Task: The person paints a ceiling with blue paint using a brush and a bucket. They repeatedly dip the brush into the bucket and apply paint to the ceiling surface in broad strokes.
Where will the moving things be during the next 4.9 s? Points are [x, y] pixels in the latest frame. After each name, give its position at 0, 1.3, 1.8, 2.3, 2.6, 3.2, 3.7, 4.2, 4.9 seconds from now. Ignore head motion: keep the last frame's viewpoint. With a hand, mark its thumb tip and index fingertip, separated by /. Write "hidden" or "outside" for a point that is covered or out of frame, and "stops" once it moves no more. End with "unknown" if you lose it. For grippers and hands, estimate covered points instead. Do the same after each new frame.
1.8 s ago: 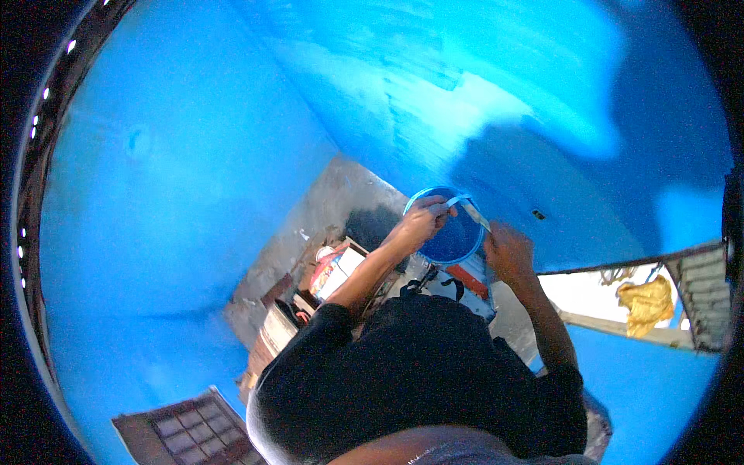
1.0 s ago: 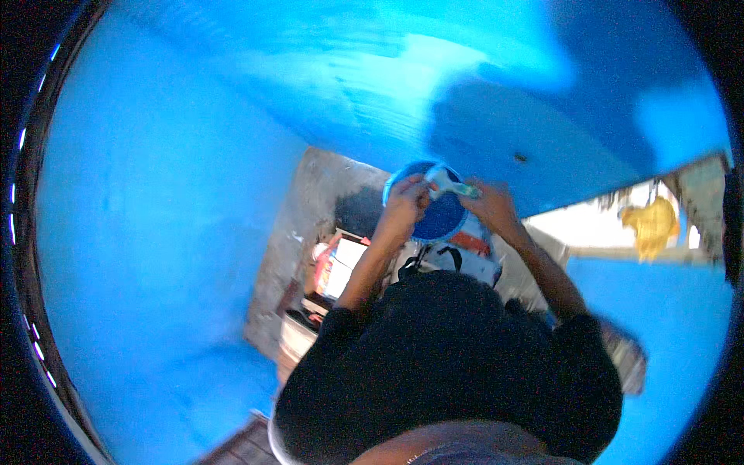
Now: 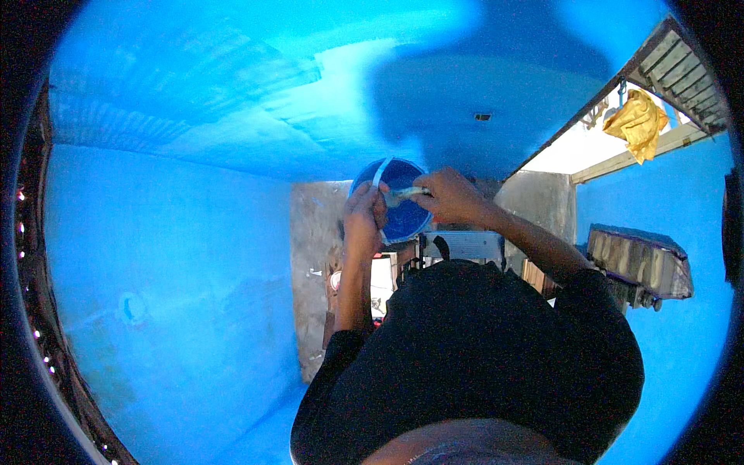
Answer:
blue paint bucket: [393, 201] [357, 227] [358, 227] [358, 243] [357, 232] [375, 206] [397, 209] [423, 199] [423, 197]
wide paintbrush: [403, 194] [377, 61] [422, 60] [305, 87] [385, 66] [464, 142] [414, 197] [418, 213] [420, 199]
left hand: [372, 186]/[383, 187] [318, 233]/[324, 235] [320, 235]/[326, 237] [319, 249]/[324, 253] [316, 238]/[323, 240] [351, 191]/[363, 196] [399, 176]/[408, 179] [400, 174]/[410, 179] [386, 172]/[395, 177]
right hand: [416, 199]/[419, 192] [392, 77]/[393, 70] [403, 86]/[421, 70] [318, 105]/[319, 96] [401, 84]/[402, 76] [505, 147]/[494, 132] [433, 201]/[427, 193] [434, 205]/[438, 197] [433, 195]/[438, 191]

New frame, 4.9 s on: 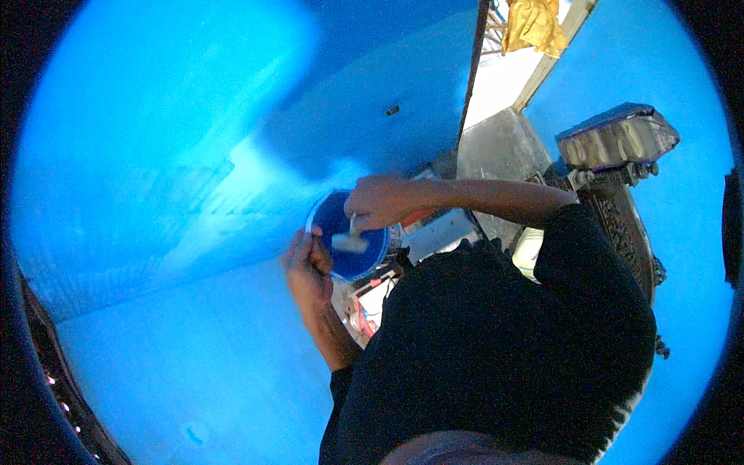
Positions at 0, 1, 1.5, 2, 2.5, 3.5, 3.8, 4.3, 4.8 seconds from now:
blue paint bucket: [349, 235] [335, 245] [333, 241] [327, 246] [324, 237] [328, 243] [325, 239] [327, 241] [314, 258]
wide paintbrush: [351, 235] [371, 223] [339, 199] [349, 244] [332, 206] [347, 243] [327, 206] [331, 210] [320, 171]
left hand: [305, 234]/[315, 233] [325, 216]/[339, 216] [326, 231]/[338, 230] [306, 236]/[317, 235] [304, 239]/[313, 238] [302, 238]/[312, 237] [304, 240]/[314, 238] [301, 239]/[311, 238] [293, 273]/[298, 270]
right hand: [360, 225]/[364, 218] [380, 213]/[373, 203] [367, 195]/[362, 187] [357, 229]/[356, 223] [358, 215]/[363, 207] [354, 234]/[353, 225] [351, 208]/[350, 200] [347, 214]/[343, 206] [346, 171]/[338, 163]

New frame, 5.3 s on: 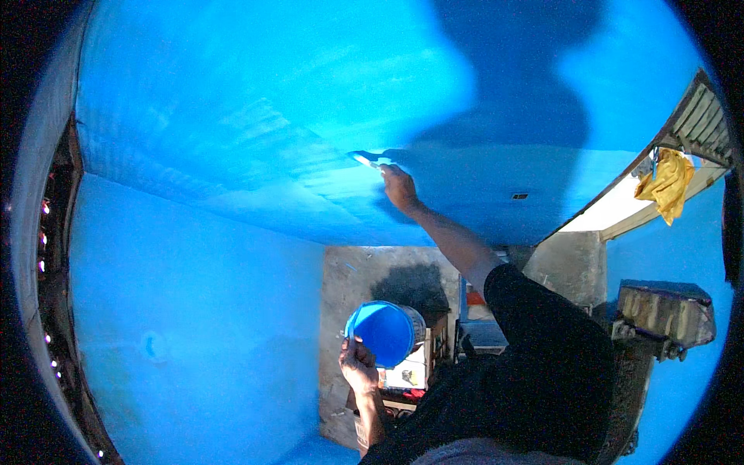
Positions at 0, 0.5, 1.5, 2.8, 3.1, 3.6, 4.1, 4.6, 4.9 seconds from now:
blue paint bucket: [385, 334] [390, 321] [389, 330] [431, 302] [416, 309] [415, 308] [432, 320] [436, 324] [437, 324]
wide paintbrush: [371, 163] [482, 165] [451, 162] [490, 292] [486, 291] [492, 295] stops
left hand: [350, 340]/[356, 341] [352, 340]/[357, 340] [353, 339]/[357, 340] [416, 300]/[414, 299] [403, 314]/[399, 312] [418, 318]/[407, 318] [447, 318]/[425, 327] [455, 330]/[430, 332] [465, 336]/[434, 334]
right hand: [384, 177]/[382, 169] [486, 190]/[491, 179] [465, 181]/[465, 168] [498, 309]/[505, 298] [496, 315]/[503, 301] [503, 318]/[510, 307] [508, 317]/[515, 304] stops

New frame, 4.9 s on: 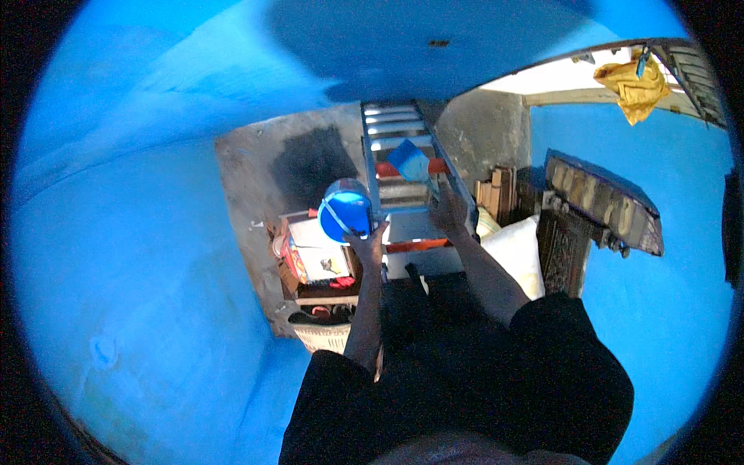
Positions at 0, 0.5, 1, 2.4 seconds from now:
right hand: [434, 195]/[442, 175] [436, 198]/[443, 190] [436, 198]/[441, 188] [440, 192]/[440, 172]

